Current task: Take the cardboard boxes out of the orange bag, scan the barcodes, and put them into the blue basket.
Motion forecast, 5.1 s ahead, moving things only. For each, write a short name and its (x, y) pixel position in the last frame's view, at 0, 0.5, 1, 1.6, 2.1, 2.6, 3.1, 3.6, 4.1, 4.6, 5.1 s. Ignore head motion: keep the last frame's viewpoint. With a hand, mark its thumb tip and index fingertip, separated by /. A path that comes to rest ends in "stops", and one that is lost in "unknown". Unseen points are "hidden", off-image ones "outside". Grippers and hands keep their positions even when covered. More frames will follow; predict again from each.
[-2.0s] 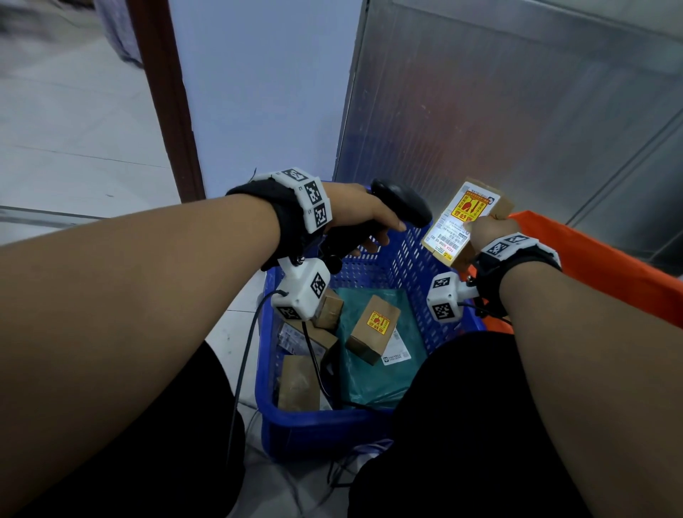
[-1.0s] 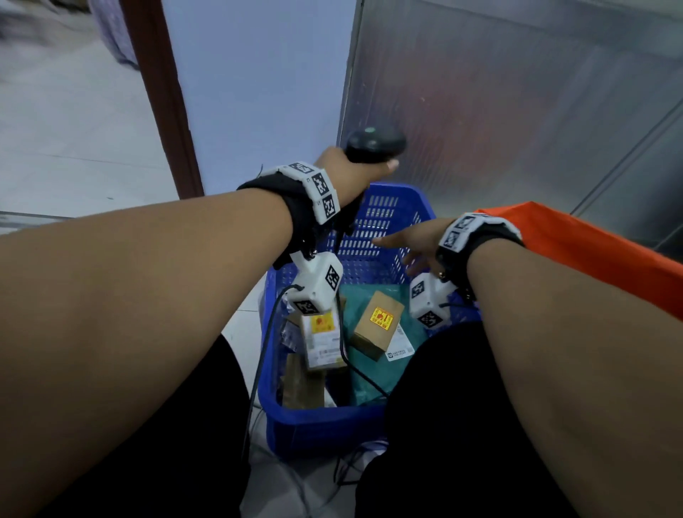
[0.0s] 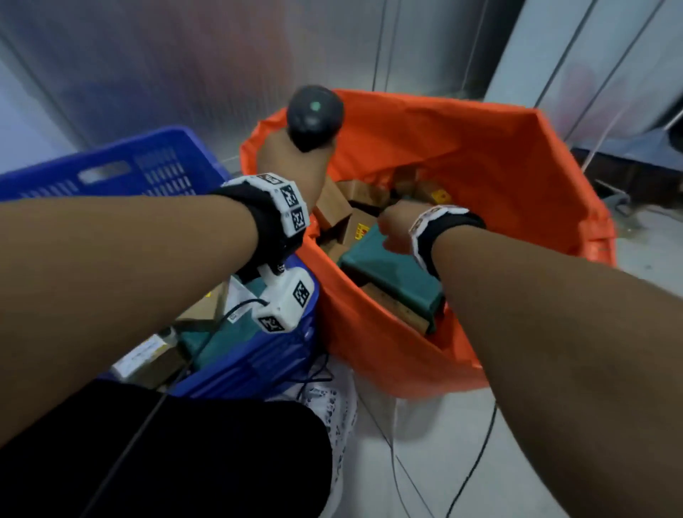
black barcode scanner: (314, 121) (372, 215) (364, 196) outside outside outside outside outside outside outside outside
slim cardboard box with white label: (396, 307) hidden hidden (115, 63) (5, 148) outside outside (5, 61) (24, 65) (75, 86) (73, 95)
left hand: (332, 134)/(317, 161) (374, 232)/(361, 238) (359, 211)/(349, 213) outside outside outside outside outside outside outside outside
right hand: (385, 243)/(390, 242) (362, 307)/(365, 299) (345, 251)/(350, 239) (114, 47)/(189, 45) (43, 154)/(70, 125) (1, 69)/(78, 101) outside/(49, 77) (48, 54)/(87, 69) (65, 56)/(106, 72) (106, 76)/(148, 91) (100, 82)/(148, 101)

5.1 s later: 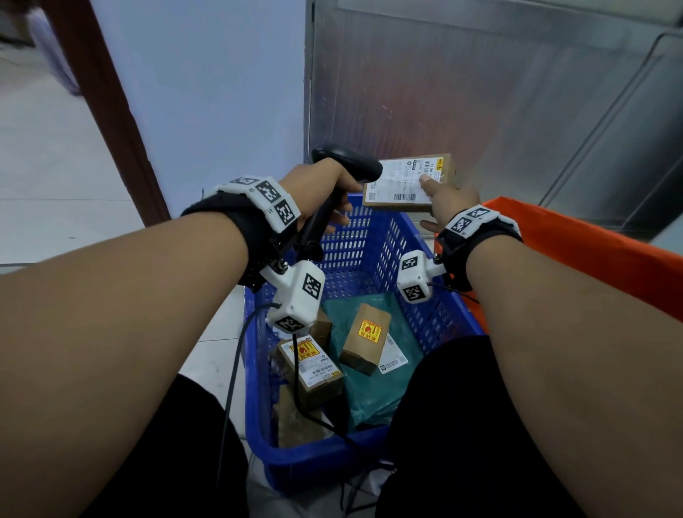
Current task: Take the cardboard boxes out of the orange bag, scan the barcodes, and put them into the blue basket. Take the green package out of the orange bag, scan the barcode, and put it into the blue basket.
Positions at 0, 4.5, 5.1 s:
black barcode scanner: (340, 177) (565, 359) (563, 296)
left hand: (357, 190)/(350, 198) (568, 377)/(555, 373) unknown
right hand: (421, 175)/(431, 191) (604, 375)/(601, 398) unknown

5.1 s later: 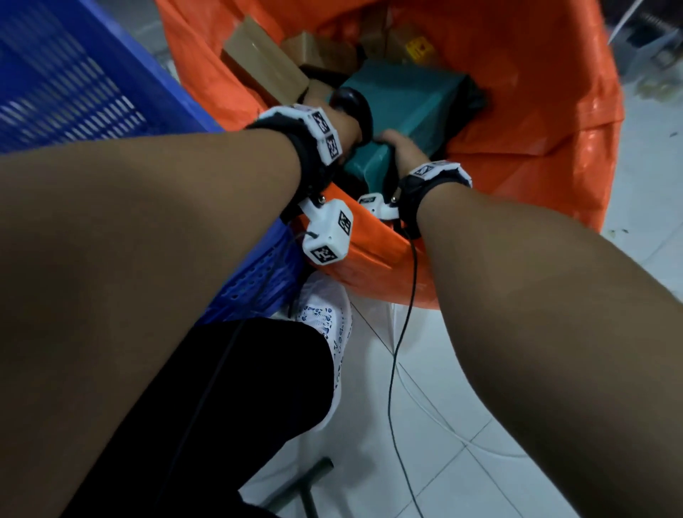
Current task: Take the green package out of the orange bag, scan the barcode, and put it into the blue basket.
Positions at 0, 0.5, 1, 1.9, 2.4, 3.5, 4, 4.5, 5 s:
black barcode scanner: (278, 31) outside outside outside outside hidden hidden outside hidden
green plastic package: (363, 11) outside hidden hidden hidden hidden hidden hidden hidden

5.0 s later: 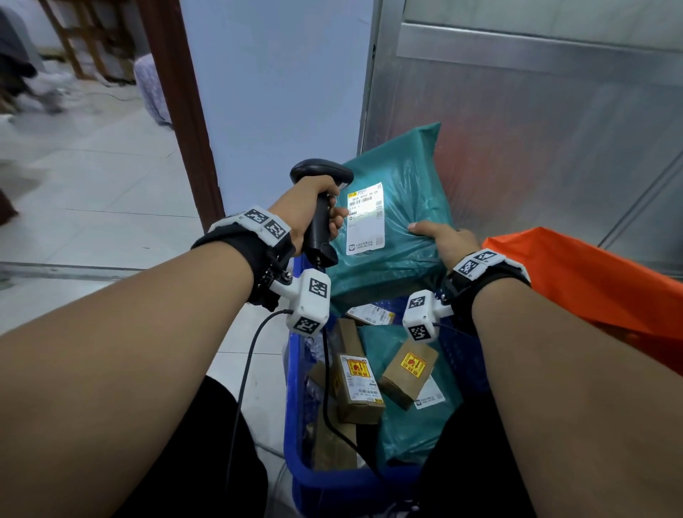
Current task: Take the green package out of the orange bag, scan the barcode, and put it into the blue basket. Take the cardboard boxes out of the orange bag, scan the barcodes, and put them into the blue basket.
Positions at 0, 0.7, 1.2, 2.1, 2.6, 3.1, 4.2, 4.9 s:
black barcode scanner: (320, 190) (318, 196) (321, 208) (360, 232) (496, 228) (604, 338) (564, 381) (591, 179)
green plastic package: (386, 217) (386, 226) (386, 240) (375, 335) (369, 328) stops
flat cardboard box labeled 12V4A-5525: hidden hidden hidden hidden hidden (603, 455) (581, 444) (645, 240)
left hand: (336, 196)/(331, 202) (333, 203)/(326, 209) (338, 214)/(331, 223) (380, 241)/(373, 249) (511, 238)/(504, 249) (625, 353)/(619, 363) (580, 401)/(580, 413) (615, 201)/(610, 215)
right hand: (404, 227)/(429, 237) (404, 232)/(429, 239) (400, 240)/(432, 237) (383, 289)/(409, 289) (543, 308)/(547, 318) (641, 459)/(644, 443) (590, 465)/(600, 471) (658, 251)/(674, 254)

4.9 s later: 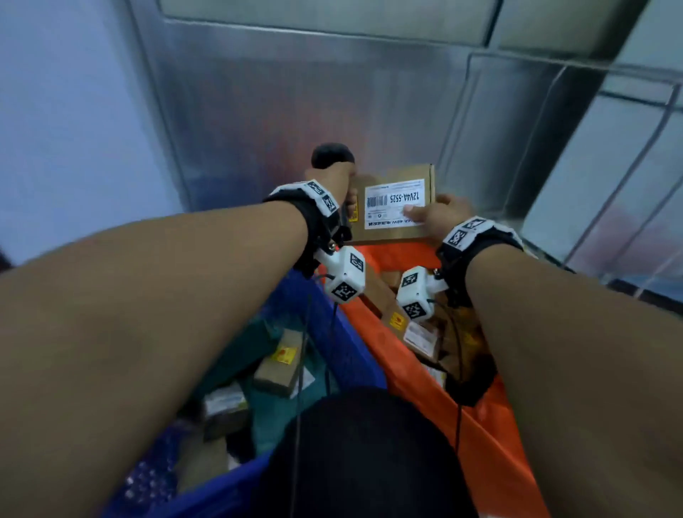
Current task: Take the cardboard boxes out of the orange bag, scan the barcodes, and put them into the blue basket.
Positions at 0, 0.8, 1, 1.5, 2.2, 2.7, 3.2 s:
black barcode scanner: (333, 160) (136, 205) (132, 211) (156, 220) (162, 223) (158, 223) (153, 217)
flat cardboard box labeled 12V4A-5525: (391, 203) (242, 218) (239, 218) (254, 219) (257, 217) stops
left hand: (356, 176)/(355, 189) (165, 205)/(166, 217) (159, 214)/(160, 222) (179, 227)/(175, 235) (186, 230)/(181, 239) (183, 229)/(179, 236) (180, 222)/(165, 231)
right hand: (396, 210)/(414, 210) (237, 231)/(269, 217) (234, 231)/(266, 216) (249, 229)/(279, 212) stops

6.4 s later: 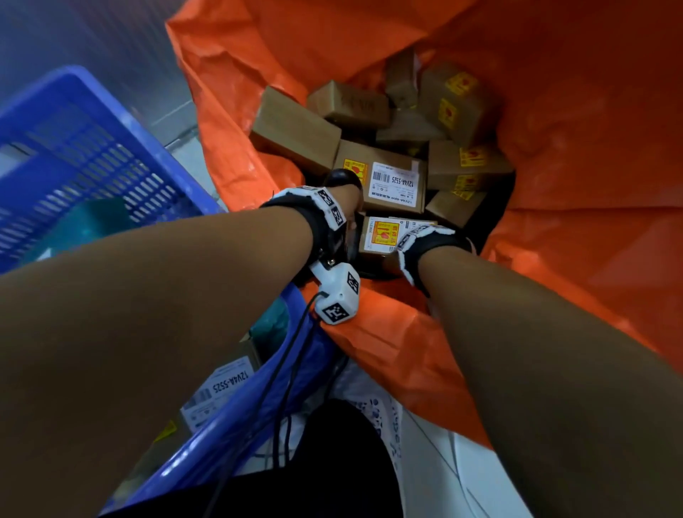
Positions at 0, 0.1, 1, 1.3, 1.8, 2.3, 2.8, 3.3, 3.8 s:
black barcode scanner: hidden (343, 177) (358, 177) (347, 129) hidden outside outside outside outside
small cardboard box with large yellow fragile sticker: hidden (392, 237) (398, 262) (395, 216) outside outside outside outside outside

